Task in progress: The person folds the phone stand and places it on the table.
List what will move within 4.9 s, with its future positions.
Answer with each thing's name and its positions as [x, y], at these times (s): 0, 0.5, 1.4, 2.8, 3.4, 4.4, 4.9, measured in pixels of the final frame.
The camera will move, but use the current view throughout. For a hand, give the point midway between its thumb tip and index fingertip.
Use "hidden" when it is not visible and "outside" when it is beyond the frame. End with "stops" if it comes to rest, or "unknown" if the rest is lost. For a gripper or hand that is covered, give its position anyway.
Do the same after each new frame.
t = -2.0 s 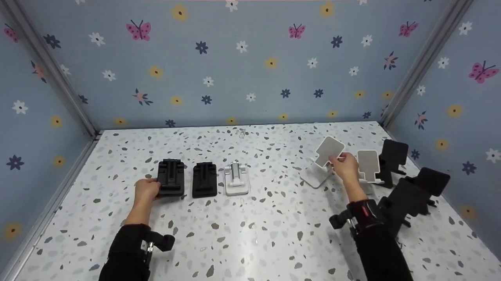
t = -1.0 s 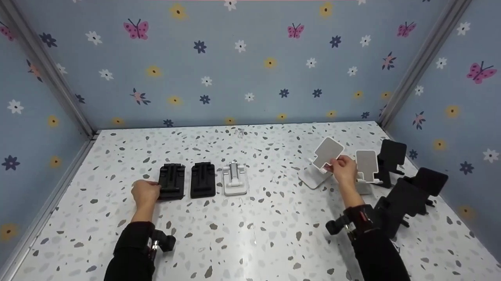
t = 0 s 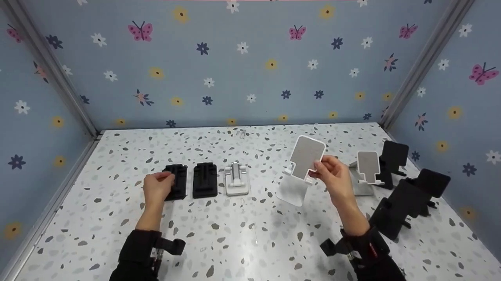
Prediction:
white phone stand: [301, 171] [292, 174] [284, 183] [285, 188] [283, 186] [279, 186] [274, 190]
left hand: [167, 171] [230, 181] [265, 197] [267, 201] [265, 199] [259, 198] [256, 195]
right hand: [307, 159] [301, 160] [291, 166] [289, 170] [296, 154] [294, 158] [288, 168]

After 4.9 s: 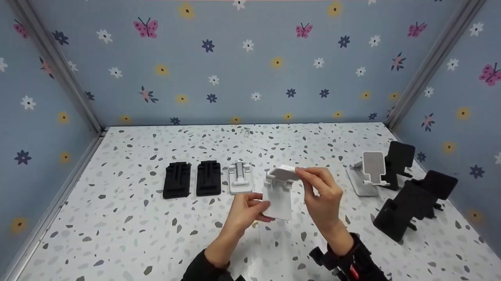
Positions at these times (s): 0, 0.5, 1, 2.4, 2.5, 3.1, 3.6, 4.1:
left hand: [260, 194] [259, 192] [257, 190] [254, 187] [254, 188] [258, 182] [261, 186] [256, 187]
right hand: [293, 168] [285, 183] [278, 194] [279, 173] stops

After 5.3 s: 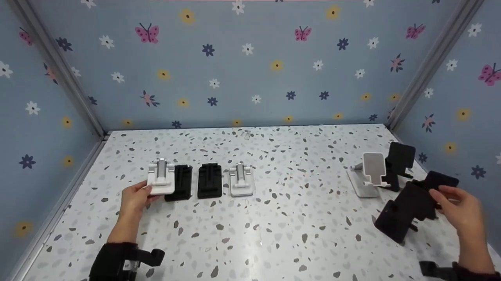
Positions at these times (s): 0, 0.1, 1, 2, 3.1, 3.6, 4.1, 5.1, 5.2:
white phone stand: [161, 177] [157, 178] [147, 183] hidden [146, 186] stops
black phone stand: [405, 212] [405, 212] [406, 211] [380, 197] [293, 179] [281, 179] stops
left hand: [145, 180] [140, 182] [127, 187] unknown
right hand: [430, 185] [432, 187] [418, 204] [395, 188] [302, 165] [289, 164] [284, 173] [280, 168] [280, 166]

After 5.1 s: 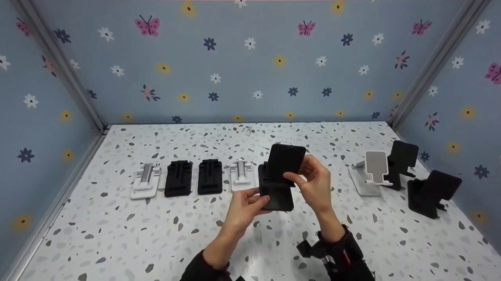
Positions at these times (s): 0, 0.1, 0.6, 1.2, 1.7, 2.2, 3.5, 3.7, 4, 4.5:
black phone stand: [280, 177] [280, 178] [283, 180] [282, 180] [278, 179] [269, 183] [273, 182] stops
right hand: [282, 165] [282, 164] [285, 162] [293, 153] [290, 150] [279, 170] [290, 166] [285, 168] [280, 174] [280, 174]

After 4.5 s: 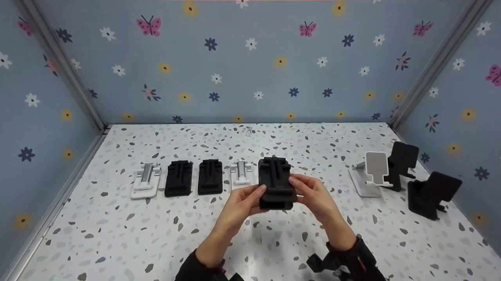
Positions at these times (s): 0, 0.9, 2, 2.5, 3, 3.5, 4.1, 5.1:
black phone stand: [276, 183] [274, 191] [247, 223] [247, 229] [246, 231] stops
white phone stand: [372, 174] [372, 174] [373, 174] [371, 174] [369, 174] [349, 173] [308, 176] [285, 180]
left hand: [260, 183] [259, 195] [230, 226] [230, 232] [228, 230] [235, 215] [262, 200] [266, 193]
right hand: [281, 174] [278, 182] [376, 152] unknown

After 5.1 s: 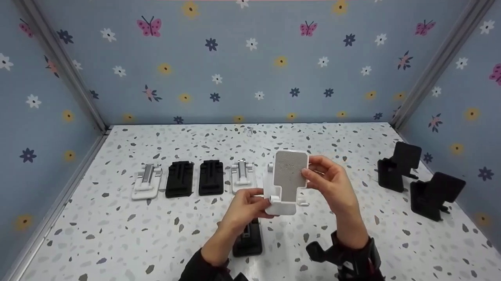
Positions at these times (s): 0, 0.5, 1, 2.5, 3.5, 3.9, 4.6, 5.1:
white phone stand: [286, 182] [283, 181] [283, 180] [283, 186] [279, 191] [276, 189] [277, 187] [276, 185]
right hand: [296, 165] [286, 179] [285, 178] [300, 163] [297, 177] [291, 190] [289, 194] [290, 162]

